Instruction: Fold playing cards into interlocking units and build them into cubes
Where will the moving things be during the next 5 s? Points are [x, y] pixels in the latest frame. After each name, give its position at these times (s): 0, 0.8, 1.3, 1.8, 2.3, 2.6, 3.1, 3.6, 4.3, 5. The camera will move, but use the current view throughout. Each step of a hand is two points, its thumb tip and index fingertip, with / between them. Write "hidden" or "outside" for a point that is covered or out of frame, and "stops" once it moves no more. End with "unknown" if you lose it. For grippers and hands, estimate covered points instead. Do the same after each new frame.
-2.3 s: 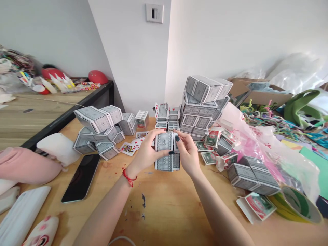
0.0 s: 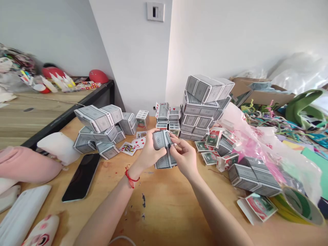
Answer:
L-shaped block of playing card cubes: [165, 148] [167, 148] [162, 144] [157, 139] [160, 139] [162, 139] [162, 139] [163, 138] [163, 138] [165, 135]
left hand: [163, 149]/[160, 131] [168, 149]/[161, 130] [167, 145]/[156, 128] [147, 131]/[146, 128] [149, 135]/[146, 131] [150, 135]/[149, 131] [153, 134]/[147, 126] unknown
right hand: [171, 147]/[169, 140] [174, 151]/[172, 134] [168, 160]/[163, 141] [176, 143]/[170, 142] [164, 147]/[163, 143] [161, 152]/[166, 145] [168, 146]/[165, 145] [171, 145]/[167, 142] [170, 146]/[168, 141] [175, 141]/[170, 143]

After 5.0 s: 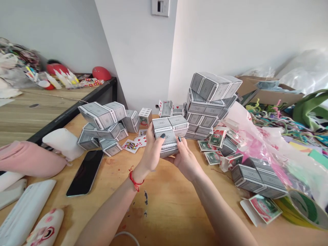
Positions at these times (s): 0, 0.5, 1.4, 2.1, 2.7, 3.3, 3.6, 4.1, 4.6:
L-shaped block of playing card cubes: [169, 133] [173, 129] [172, 130] [175, 128] [177, 127] [176, 128] stops
left hand: [162, 136]/[157, 121] [169, 144]/[163, 121] [168, 147]/[164, 121] [171, 142]/[166, 121] [172, 143]/[174, 129] [169, 142]/[172, 135] [170, 142]/[166, 124] [170, 145]/[168, 127] [168, 143]/[169, 128]
right hand: [179, 140]/[174, 141] [178, 139]/[177, 139] [177, 140]/[176, 138] [181, 138]/[180, 137] [179, 139]/[180, 140] [177, 140]/[179, 139] [176, 140]/[179, 141] [174, 141]/[178, 145] [173, 142]/[177, 146]

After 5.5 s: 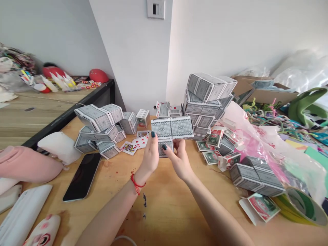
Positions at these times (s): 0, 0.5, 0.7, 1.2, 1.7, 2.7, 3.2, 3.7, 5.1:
L-shaped block of playing card cubes: [170, 133] [176, 138] [174, 140] [170, 143] [171, 139] [164, 145] [165, 152] [168, 147] [170, 149]
left hand: [155, 133]/[161, 126] [161, 139]/[167, 132] [159, 138]/[166, 131] [161, 137]/[159, 126] [163, 138]/[166, 134] [159, 144]/[151, 120] [160, 152]/[166, 132] [155, 143]/[165, 135] [162, 150]/[166, 139]
right hand: [166, 147]/[171, 143] [173, 143]/[170, 132] [171, 144]/[168, 132] [167, 150]/[167, 142] [177, 142]/[182, 131] [174, 148]/[171, 143] [176, 152]/[172, 147] [178, 150]/[176, 144] [180, 154]/[177, 146]

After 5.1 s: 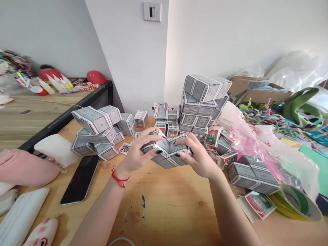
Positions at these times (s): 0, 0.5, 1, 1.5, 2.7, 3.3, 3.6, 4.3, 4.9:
L-shaped block of playing card cubes: [167, 150] [171, 152] [171, 151] [170, 149] [171, 150] [166, 155] [164, 157] [174, 149] [166, 149]
left hand: [160, 151]/[163, 139] [169, 164]/[172, 146] [165, 164]/[165, 149] [168, 157]/[171, 145] [179, 163]/[179, 146] [169, 149]/[169, 132] [168, 148]/[170, 135] [165, 162]/[167, 138] [164, 153]/[162, 133]
right hand: [177, 154]/[175, 146] [172, 163]/[174, 133] [175, 154]/[190, 123] [177, 146]/[175, 138] [180, 149]/[178, 138] [173, 153]/[169, 132] [171, 148]/[167, 133] [190, 137]/[190, 122] [176, 156]/[177, 136]

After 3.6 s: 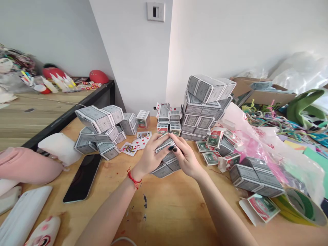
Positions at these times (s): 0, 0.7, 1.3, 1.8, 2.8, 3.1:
L-shaped block of playing card cubes: [167, 157] [176, 149] [169, 149] [171, 147] [168, 149] [169, 149]
left hand: [170, 148]/[173, 135] [168, 162]/[170, 138] [167, 153]/[165, 133] [167, 144]/[164, 135] [159, 140]/[162, 141] [160, 141]/[162, 141]
right hand: [174, 149]/[170, 133] [193, 137]/[193, 122] [179, 156]/[180, 136] [174, 152]/[174, 138] [179, 143]/[175, 140] [180, 143]/[176, 140]

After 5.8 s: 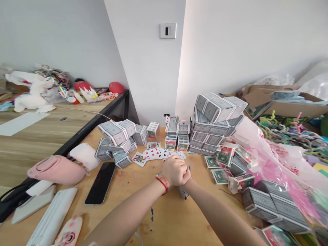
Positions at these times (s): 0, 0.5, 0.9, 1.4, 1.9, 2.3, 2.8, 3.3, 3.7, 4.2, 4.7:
L-shaped block of playing card cubes: [179, 184] [179, 184] [179, 183] [174, 177] [176, 176] [178, 172] [176, 171] [176, 172] [176, 172] [177, 175] [175, 170]

